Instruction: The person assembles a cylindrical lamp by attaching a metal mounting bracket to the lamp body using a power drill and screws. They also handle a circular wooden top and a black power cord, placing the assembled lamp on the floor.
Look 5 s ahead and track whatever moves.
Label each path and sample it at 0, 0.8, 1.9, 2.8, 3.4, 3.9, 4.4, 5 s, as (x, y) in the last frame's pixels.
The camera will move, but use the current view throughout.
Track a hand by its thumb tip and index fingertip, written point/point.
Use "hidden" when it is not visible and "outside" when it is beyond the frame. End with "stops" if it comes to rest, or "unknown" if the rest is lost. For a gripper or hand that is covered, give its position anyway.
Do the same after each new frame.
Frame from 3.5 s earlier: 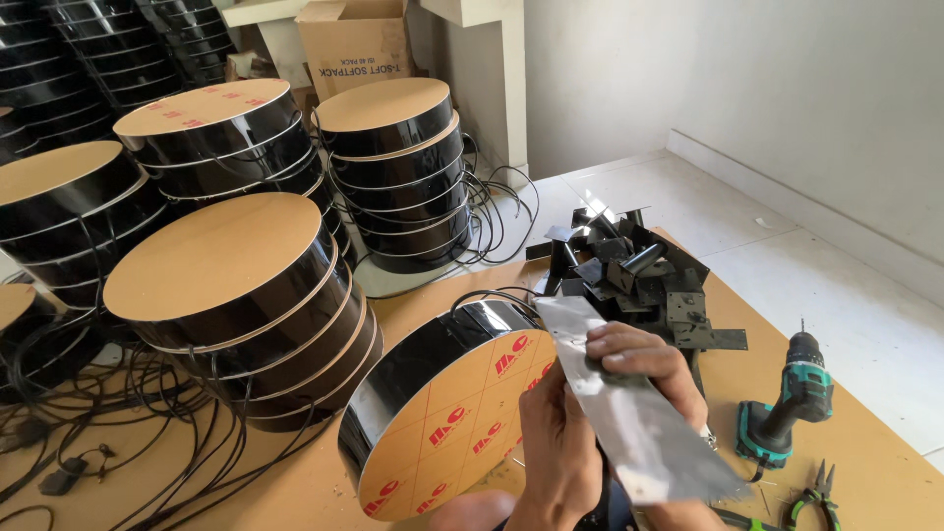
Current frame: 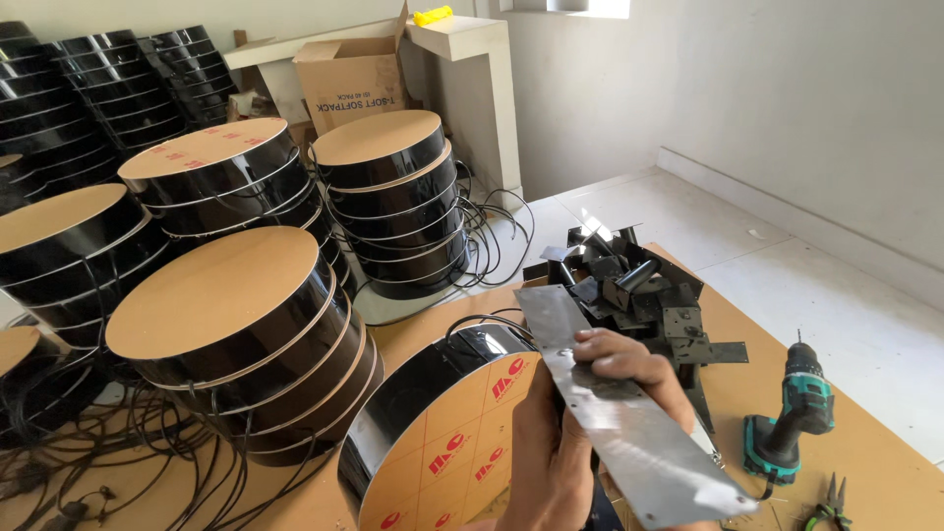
black metal mounting bracket: (619, 413) (478, 322) (442, 321) (438, 344) (464, 360) (480, 348) (473, 358) (459, 363)
round black lamp body with red-printed face: (440, 435) (440, 435) (438, 400) (416, 410) (410, 392) (432, 374) (455, 381) (445, 389)
left hand: (587, 386)/(601, 374) (430, 307)/(509, 287) (412, 465)/(375, 406) (377, 477)/(360, 406) (371, 451)/(308, 374) (449, 422)/(414, 357) (429, 425)/(407, 364) (403, 405)/(395, 371)
right hand: (609, 410)/(600, 378) (523, 368)/(509, 317) (455, 320)/(437, 308) (442, 364)/(427, 342) (491, 387)/(495, 364) (499, 401)/(490, 372) (517, 386)/(517, 374) (512, 394)/(504, 367)

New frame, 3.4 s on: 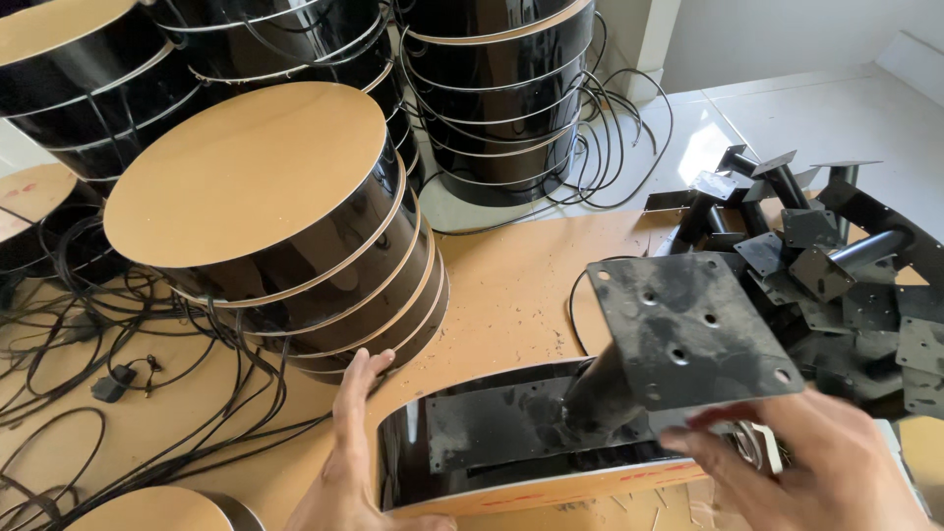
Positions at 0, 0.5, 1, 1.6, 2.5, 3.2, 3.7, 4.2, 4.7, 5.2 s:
black metal mounting bracket: (619, 376) (667, 378) (641, 383) (612, 383) (596, 388) (598, 387) (596, 386) (580, 392) (566, 392) (563, 393)
round black lamp body with red-printed face: (538, 450) (605, 451) (644, 464) (619, 475) (595, 461) (590, 463) (588, 466) (585, 470) (587, 479) (583, 466)
left hand: (456, 521)/(363, 350) (592, 501)/(545, 372) (555, 496)/(528, 374) (521, 464)/(506, 383) (504, 464)/(487, 387) (503, 464)/(486, 390) (499, 464)/(488, 391) (495, 463)/(524, 430) (573, 452)/(569, 382) (575, 448)/(564, 415)
right hand: (669, 446)/(680, 404) (686, 482)/(672, 421) (713, 450)/(704, 417) (689, 447)/(674, 390) (681, 438)/(668, 396) (680, 436)/(666, 395) (680, 437)/(644, 392) (658, 452)/(616, 400) (647, 449)/(605, 399) (648, 446)/(606, 399)

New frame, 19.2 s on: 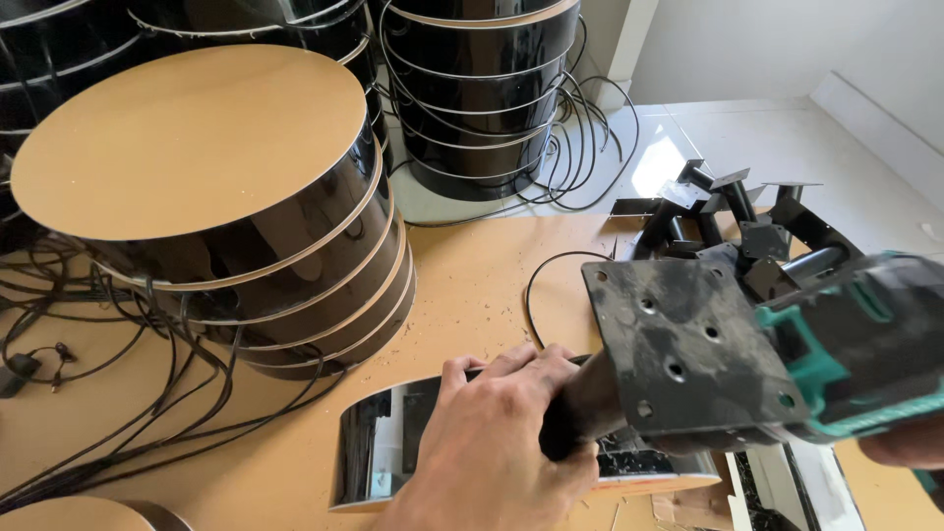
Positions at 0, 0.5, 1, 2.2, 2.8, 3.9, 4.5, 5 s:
black metal mounting bracket: (605, 395) (597, 398) (550, 404) (428, 403) (435, 384) (581, 406) (528, 402) (510, 396)
round black lamp body with red-printed face: (516, 450) (523, 448) (531, 450) (529, 448) (552, 454) (522, 481) (537, 468) (597, 460)
teal and black cordless drill: hidden hidden outside (926, 516) stops
left hand: (589, 450)/(592, 389) (581, 442)/(574, 379) (564, 460)/(558, 428) (452, 468)/(471, 407) (473, 454)/(484, 421) (573, 466)/(565, 407) (553, 472)/(535, 425) (548, 465)/(551, 410)

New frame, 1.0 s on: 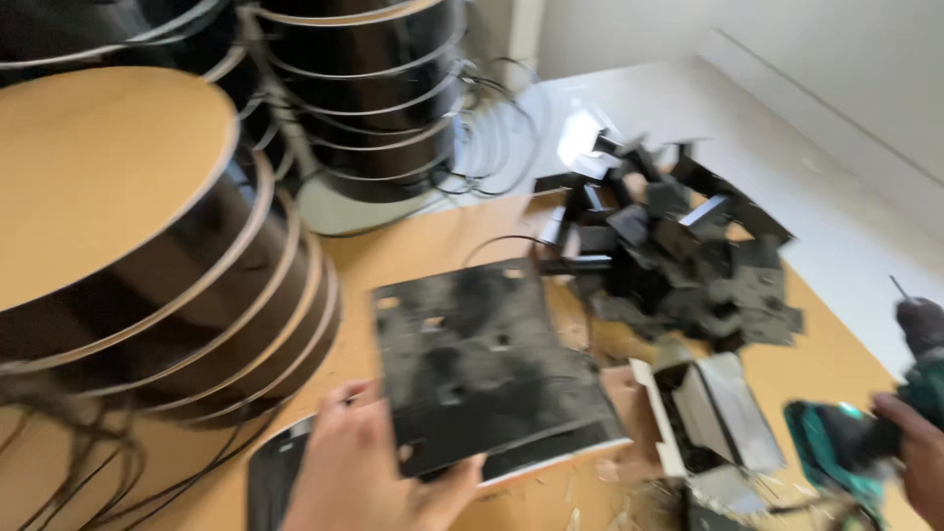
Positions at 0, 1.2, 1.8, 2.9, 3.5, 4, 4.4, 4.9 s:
black metal mounting bracket: (450, 406) (345, 425) (345, 405) (468, 405) (426, 410) (401, 410) (409, 410) (473, 406)
round black lamp body with red-printed face: (435, 457) (461, 444) (482, 445) (419, 495) (443, 473) (503, 450) (510, 445) (439, 481)
teal and black cordless drill: (885, 413) (833, 414) stops
left hand: (468, 459)/(461, 428) (383, 483)/(393, 417) (399, 466)/(406, 430) (465, 468)/(455, 409) (458, 474)/(438, 430) (452, 468)/(449, 412) (459, 465)/(456, 408) (481, 461)/(477, 435)
right hand: (910, 445)/(878, 401) (722, 448)/(701, 432) (690, 449)/(681, 467) (544, 443)/(515, 429) (732, 432)/(700, 410) (681, 447)/(679, 463) (714, 430)/(703, 427) (608, 460)/(586, 449)

